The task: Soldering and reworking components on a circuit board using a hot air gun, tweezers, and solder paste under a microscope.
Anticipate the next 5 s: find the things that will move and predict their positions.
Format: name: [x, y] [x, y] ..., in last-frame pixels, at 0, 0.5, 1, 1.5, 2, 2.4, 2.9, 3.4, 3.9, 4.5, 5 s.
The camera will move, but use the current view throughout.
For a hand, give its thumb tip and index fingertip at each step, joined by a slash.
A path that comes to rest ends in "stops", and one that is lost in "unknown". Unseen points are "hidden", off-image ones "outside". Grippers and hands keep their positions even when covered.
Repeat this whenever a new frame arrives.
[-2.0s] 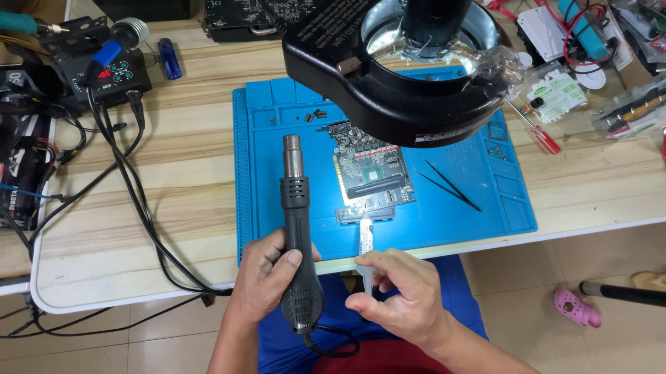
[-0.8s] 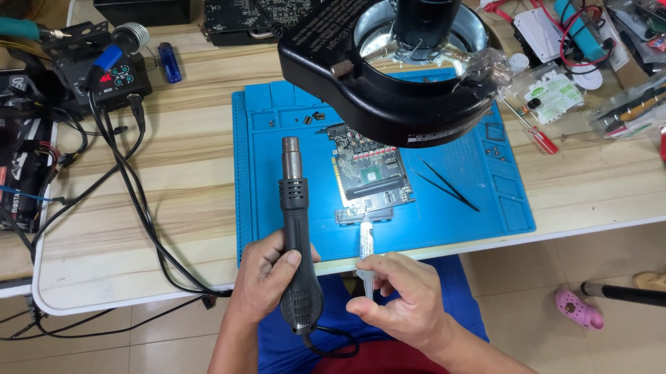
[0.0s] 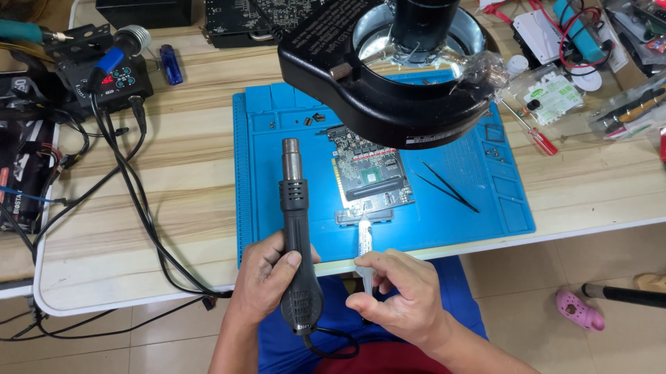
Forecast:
solder paste syringe: [365, 255] [366, 255] [393, 246] [408, 236] [412, 234] [409, 231] [409, 233] [409, 235] [409, 236] [413, 241] [450, 235]
right hand: [351, 306]/[356, 266] [353, 308]/[358, 268] [421, 296]/[404, 250] [453, 261]/[416, 234] [459, 260]/[419, 231] [452, 258]/[415, 228] [449, 259]/[415, 230] [446, 262]/[415, 231] [447, 264]/[415, 234] [452, 271]/[417, 237] [481, 277]/[472, 257]

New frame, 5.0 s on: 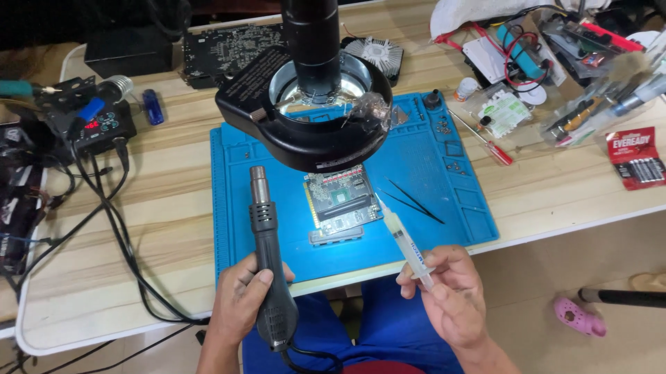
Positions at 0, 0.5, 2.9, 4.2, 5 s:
black hot air gun: [268, 255] [269, 255] [35, 133] [36, 150] [36, 150]
solder paste syringe: [407, 247] [497, 185] [484, 177] stops
left hand: [268, 270]/[289, 270] [268, 268]/[289, 273] [55, 145]/[28, 139] [278, 158]/[280, 162] [277, 158]/[279, 161]
right hand: [436, 286]/[428, 267] [497, 201]/[513, 188] [501, 206]/[516, 196] [421, 208]/[417, 201] [420, 210]/[417, 205]

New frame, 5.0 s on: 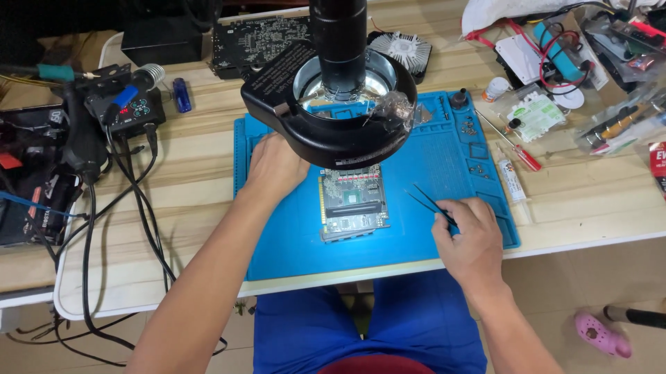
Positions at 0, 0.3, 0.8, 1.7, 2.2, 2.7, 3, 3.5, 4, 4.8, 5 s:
black tweezers: [435, 207] [434, 212] [395, 228] [392, 240] [399, 242] [427, 244] stops
left hand: [302, 152]/[304, 155] [299, 160]/[299, 157] [313, 235]/[309, 223] [323, 242]/[318, 229] [322, 243]/[317, 229] [250, 200]/[253, 190] [233, 93]/[218, 56] [378, 30]/outside [345, 14]/outside [346, 13]/outside [352, 1]/outside
right hand: [443, 213]/[441, 207] [443, 217]/[436, 209] [416, 227]/[409, 224] [415, 236]/[406, 236] [418, 237]/[408, 236] [443, 242]/[436, 235] stops

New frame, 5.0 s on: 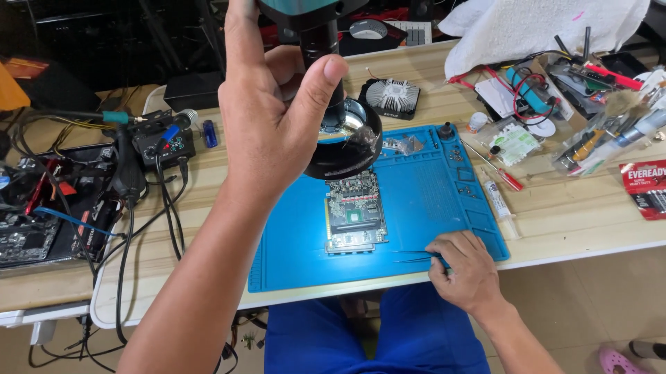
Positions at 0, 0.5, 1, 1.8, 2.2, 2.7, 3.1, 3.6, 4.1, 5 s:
black hot air gun: [126, 163] [126, 163] [126, 163] [126, 163] [128, 157] [115, 153] [96, 158] [52, 280] [424, 301] [617, 283]
black tweezers: [419, 257] [419, 256] [421, 255] [422, 240] [422, 240] [422, 240] [422, 240] [422, 240] [422, 240] [429, 237]
left hand: [339, 65]/outside [337, 63]/outside [338, 63]/outside [154, 204]/[160, 200] [149, 174]/[115, 178] [115, 165]/[95, 171] [84, 172]/[75, 182] [56, 328]/[59, 329] [373, 365]/[376, 355] [430, 270]/[439, 250]
right hand: [436, 256]/[428, 250] [436, 257]/[428, 249] [436, 257]/[428, 248] [440, 248]/[434, 227] [436, 247]/[434, 222] [433, 249]/[430, 224] [432, 250]/[430, 225] [427, 258]/[427, 244] [390, 349]/[400, 333] [576, 351]/[556, 314]

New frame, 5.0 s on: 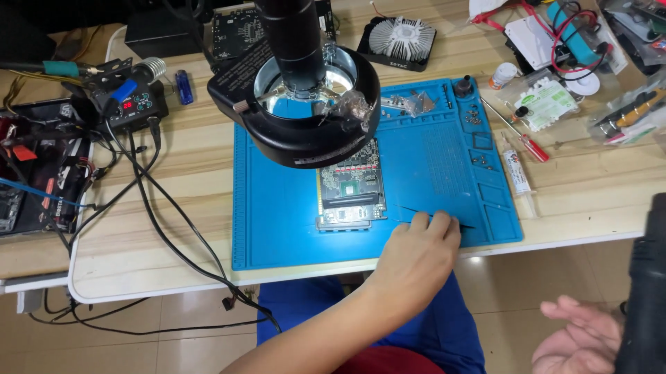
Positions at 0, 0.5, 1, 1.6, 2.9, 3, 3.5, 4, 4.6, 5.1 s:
black hot air gun: [650, 280] [633, 298] [510, 256] [484, 258] [399, 220] [396, 215] [410, 209] [395, 213] [400, 210] [392, 210]
black tweezers: [435, 219] [465, 246] [263, 203] [270, 195] [255, 197] [257, 196] stops
left hand: [433, 253]/[445, 231] [434, 247]/[437, 253] [269, 206]/[270, 198] [271, 196]/[269, 191] [256, 198]/[256, 194] [258, 197]/[257, 192] [258, 196]/[256, 191] [260, 196]/[258, 190] stops
right hand: [589, 349]/[569, 304] [587, 363]/[593, 323] [486, 269]/[529, 254] [456, 266]/[472, 228] [378, 237]/[389, 198] [375, 233]/[396, 181] [386, 228]/[405, 175] [379, 229]/[400, 175] [378, 228]/[399, 173] [372, 227]/[393, 175]

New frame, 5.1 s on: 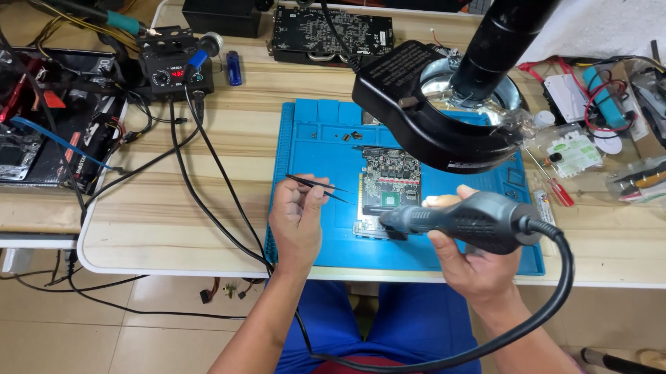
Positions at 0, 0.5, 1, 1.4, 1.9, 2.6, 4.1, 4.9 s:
black tweezers: [315, 186] [316, 185] [327, 192] [333, 194] [334, 195] [320, 188] [326, 185] [327, 184]
left hand: [316, 187]/[311, 179] [322, 187]/[313, 176] [327, 190]/[320, 184] [336, 194]/[327, 188] [337, 195]/[327, 187] [323, 188]/[314, 180] [335, 191]/[334, 183] [335, 191]/[338, 185]
right hand: [432, 233]/[463, 188] [437, 237]/[468, 192] [430, 237]/[460, 192] [433, 236]/[464, 192] [428, 237]/[458, 193] [434, 237]/[464, 194] [443, 234]/[455, 206] [439, 232]/[463, 199]

